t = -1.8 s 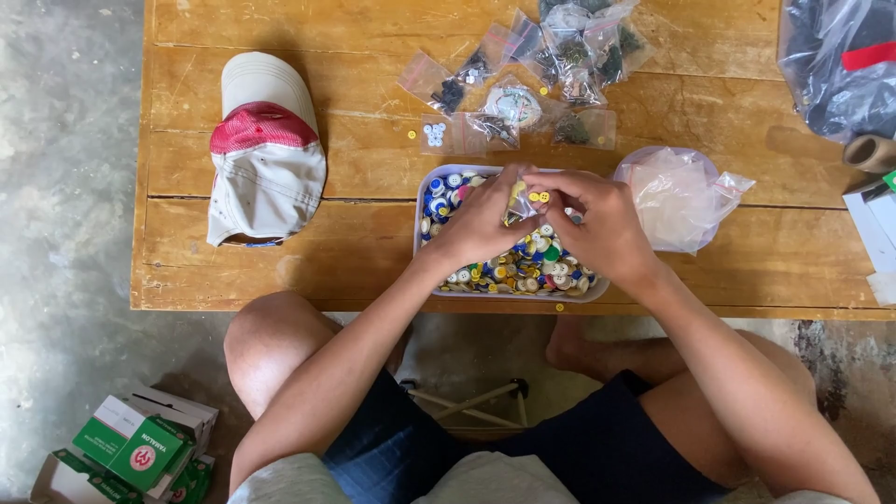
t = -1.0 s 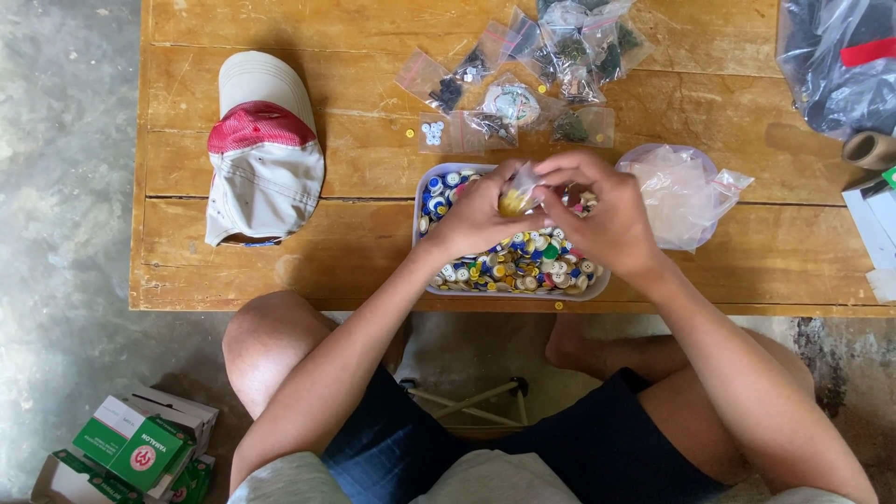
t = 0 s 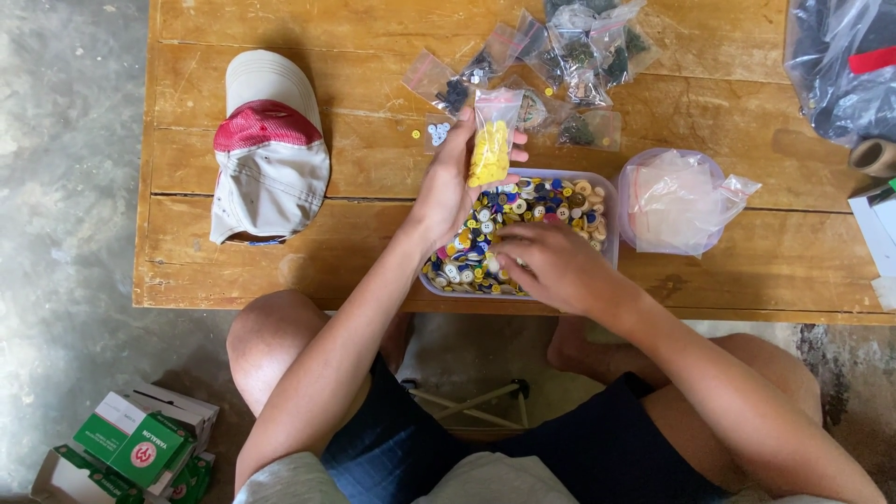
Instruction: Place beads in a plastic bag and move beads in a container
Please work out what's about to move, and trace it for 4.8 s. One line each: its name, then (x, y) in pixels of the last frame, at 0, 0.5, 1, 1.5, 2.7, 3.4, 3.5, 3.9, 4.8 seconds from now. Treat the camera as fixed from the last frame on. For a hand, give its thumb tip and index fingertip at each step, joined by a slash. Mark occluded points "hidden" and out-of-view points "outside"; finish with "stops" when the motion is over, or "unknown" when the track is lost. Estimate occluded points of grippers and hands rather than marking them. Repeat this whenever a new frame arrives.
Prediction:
small zip bag of yellow buttons: (491, 140) (497, 150) (499, 156) (498, 157) (491, 149) (490, 147) (492, 147) (496, 154) (502, 157)
left hand: (466, 113)/(512, 118) (483, 121)/(510, 109) (488, 124)/(513, 117) (485, 122)/(512, 115) (478, 115)/(507, 112) (475, 112)/(507, 110) (477, 111)/(509, 111) (480, 115)/(513, 118) (488, 124)/(515, 129)
right hand: (500, 256)/(488, 249) (519, 240)/(513, 227) (517, 243)/(514, 234) (516, 262)/(514, 248) (544, 220)/(541, 204) (533, 227)/(531, 220) (534, 223)/(533, 216) (531, 220)/(535, 213) (547, 226)/(537, 219)

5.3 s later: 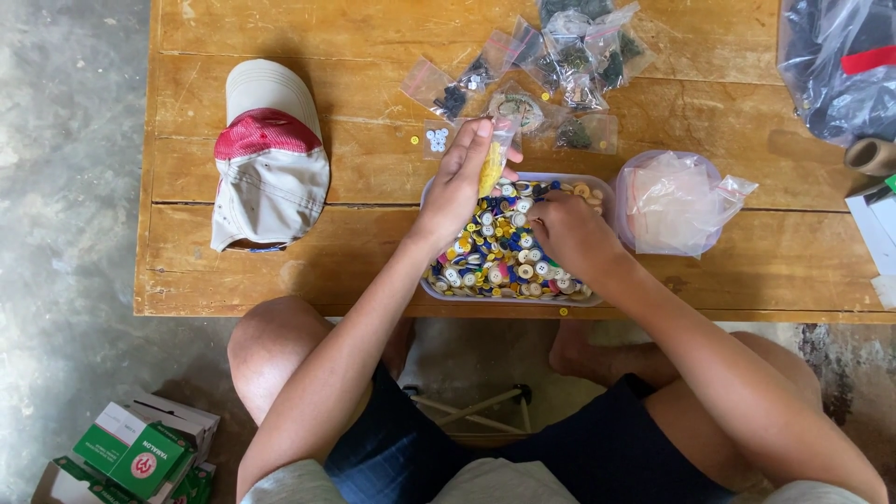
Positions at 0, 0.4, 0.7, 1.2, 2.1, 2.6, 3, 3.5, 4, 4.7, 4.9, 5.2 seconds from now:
small zip bag of yellow buttons: (494, 160) (502, 166) (511, 203) (495, 225) (506, 206) (486, 179) (481, 188) (478, 190) (469, 201) stops
left hand: (480, 125)/(506, 131) (523, 160)/(524, 144) (513, 213)/(520, 195) (491, 241)/(485, 224) (543, 208)/(535, 217) (506, 180)/(488, 201) (483, 205)/(485, 191) (475, 206)/(478, 195) (459, 220)/(466, 195) (451, 215)/(458, 201) stops
right hand: (531, 222)/(534, 220) (532, 230)/(531, 222) (531, 227)/(525, 221) (528, 244)/(528, 241) (544, 199)/(518, 210) (505, 232)/(503, 223) (519, 215)/(513, 217) (520, 218)/(501, 220) (509, 227)/(504, 217) (522, 186)/(532, 213) (518, 193)/(511, 195) (523, 207)/(495, 200)

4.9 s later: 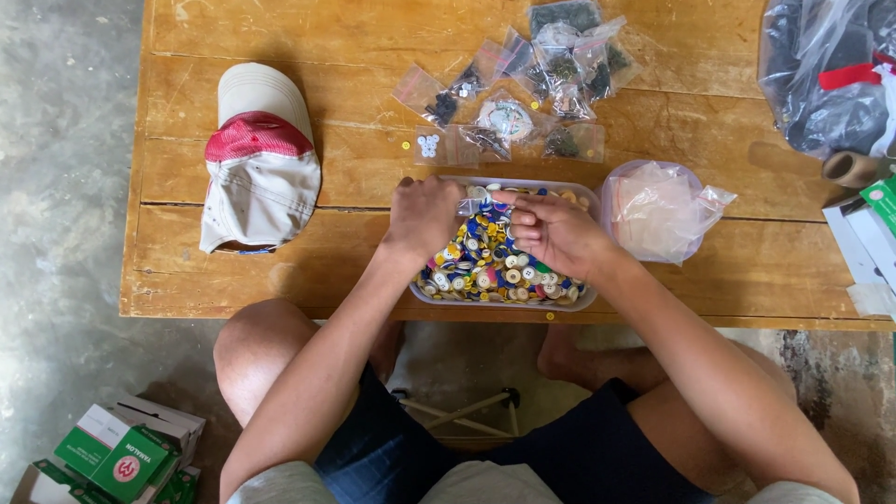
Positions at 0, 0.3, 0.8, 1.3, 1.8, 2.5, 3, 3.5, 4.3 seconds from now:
small zip bag of yellow buttons: (466, 207) (465, 208) (461, 219) (465, 216) (477, 219) (477, 224) (477, 216) (477, 217) (474, 205)
left hand: (451, 223)/(455, 208) (450, 221)/(454, 207) (458, 242)/(451, 222) (456, 236)/(453, 214) (469, 233)/(466, 217) (465, 234)/(467, 225) (473, 227)/(475, 213) (472, 228)/(475, 219) (478, 221)/(473, 211)
right hand: (517, 201)/(510, 202) (522, 214)/(494, 208) (499, 233)/(500, 222) (498, 233)/(497, 228) (499, 237)/(498, 232) (510, 238)/(514, 236) (500, 223)/(502, 205) (497, 220)/(501, 210) (505, 220)/(507, 208)

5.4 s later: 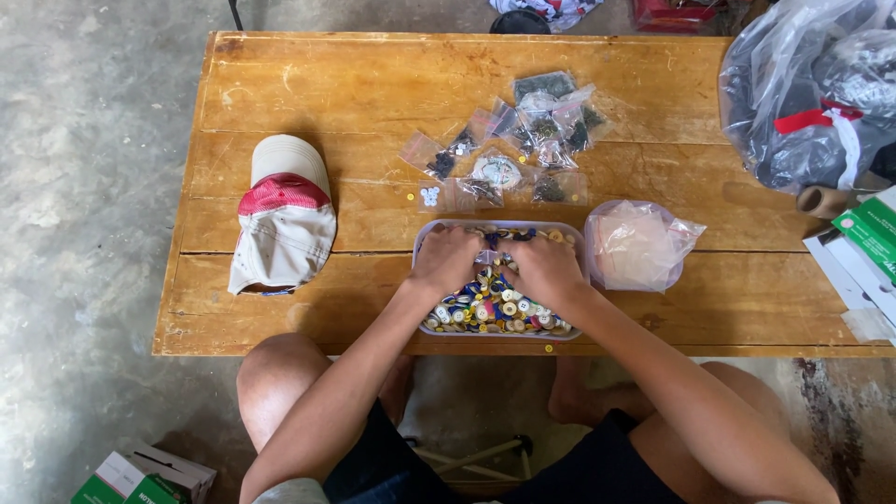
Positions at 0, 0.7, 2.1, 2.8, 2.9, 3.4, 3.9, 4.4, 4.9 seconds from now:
small zip bag of yellow buttons: (484, 259) (484, 232) (487, 240) (499, 246) (500, 248) (495, 238) (509, 248) stops
few yellow buttons: hidden hidden (544, 220) (530, 231) (529, 235) (538, 229) (548, 223) (532, 229) (540, 221)
left hand: (479, 268)/(476, 257) (501, 241)/(506, 236) (505, 218)/(498, 248) (524, 244)/(521, 234) (522, 247)/(523, 240) (507, 248)/(509, 240) (509, 254)/(505, 244) (526, 253)/(516, 251) (526, 253)/(521, 238)
right hand: (505, 268)/(500, 254) (531, 232)/(528, 240) (554, 226)/(524, 199) (534, 224)/(511, 210) (531, 227)/(507, 211) (544, 214)/(528, 215) (555, 231)/(522, 214) (537, 236)/(522, 218) (547, 231)/(536, 207)

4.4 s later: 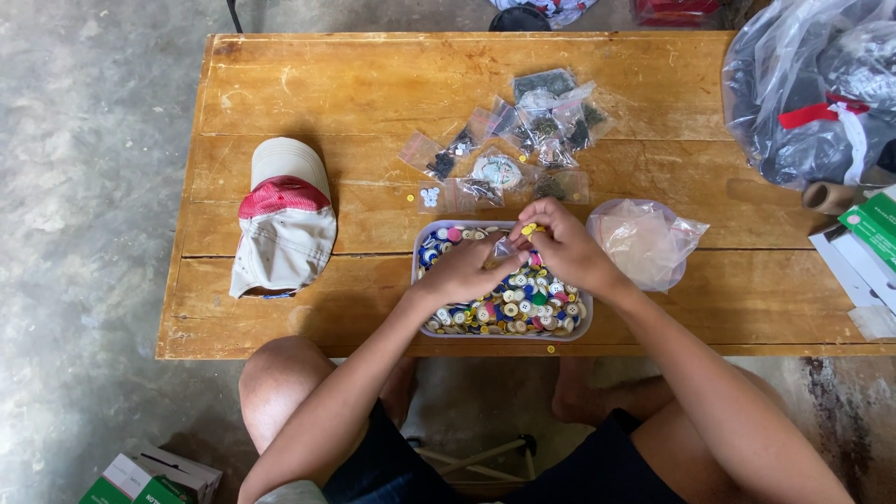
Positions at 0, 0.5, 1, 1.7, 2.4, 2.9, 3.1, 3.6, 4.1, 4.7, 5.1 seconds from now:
small zip bag of yellow buttons: (500, 251) (502, 245) (500, 243) (497, 240) (470, 201) (468, 203) (478, 214) (474, 222) (474, 222) (483, 230) (495, 226)
pink button: hidden hidden hidden hidden hidden hidden hidden (508, 278) (514, 264) (514, 247) hidden
left hand: (523, 254)/(513, 252) (523, 254)/(518, 239) (525, 250)/(510, 231) (525, 256)/(511, 227) (494, 213)/(480, 198) (457, 183)/(478, 184) (483, 197)/(479, 196) (488, 199)/(482, 192) (480, 199)/(490, 200) (481, 197)/(504, 198) (518, 231)/(512, 202)
right hand: (535, 236)/(519, 218) (545, 231)/(533, 207) (523, 234)/(520, 217) (510, 244)/(512, 241) (522, 261)/(524, 248) (534, 247)/(517, 233) (516, 272)/(513, 260) (512, 285)/(511, 279) (517, 261)/(511, 259) (524, 248)/(515, 241) (527, 232)/(529, 224)

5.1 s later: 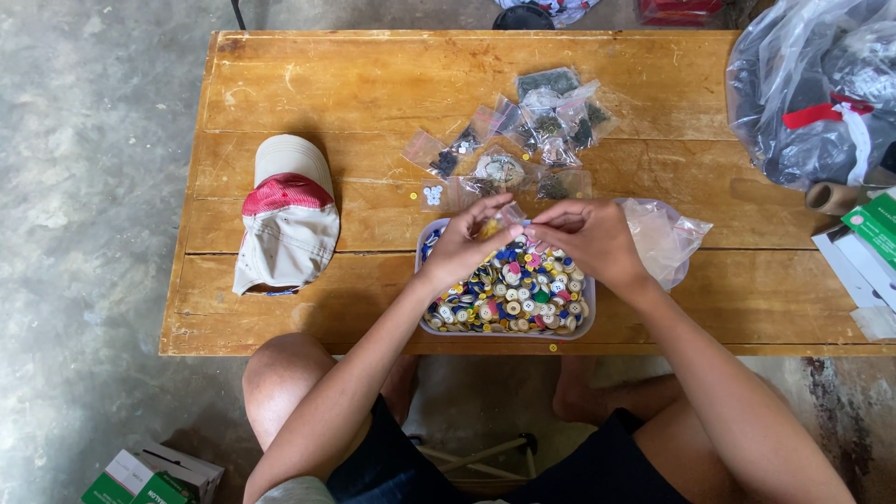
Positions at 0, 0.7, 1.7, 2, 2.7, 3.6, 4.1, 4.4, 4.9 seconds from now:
small zip bag of yellow buttons: (498, 224) (498, 249) (472, 217) (468, 214) (465, 214) (468, 218) stops
left hand: (521, 229)/(515, 200) (522, 245)/(521, 217) (483, 204)/(489, 206) (456, 192)/(488, 202) (483, 202)/(471, 192) (488, 215)/(484, 220) (495, 229)/(487, 230) stops
right hand: (531, 230)/(533, 222) (513, 243)/(507, 220) (517, 272)/(518, 247) (518, 272)/(514, 259) (495, 303)/(492, 305) (495, 286)/(491, 280) (507, 275)/(499, 274) (499, 286)/(500, 280) (507, 274)/(510, 278)

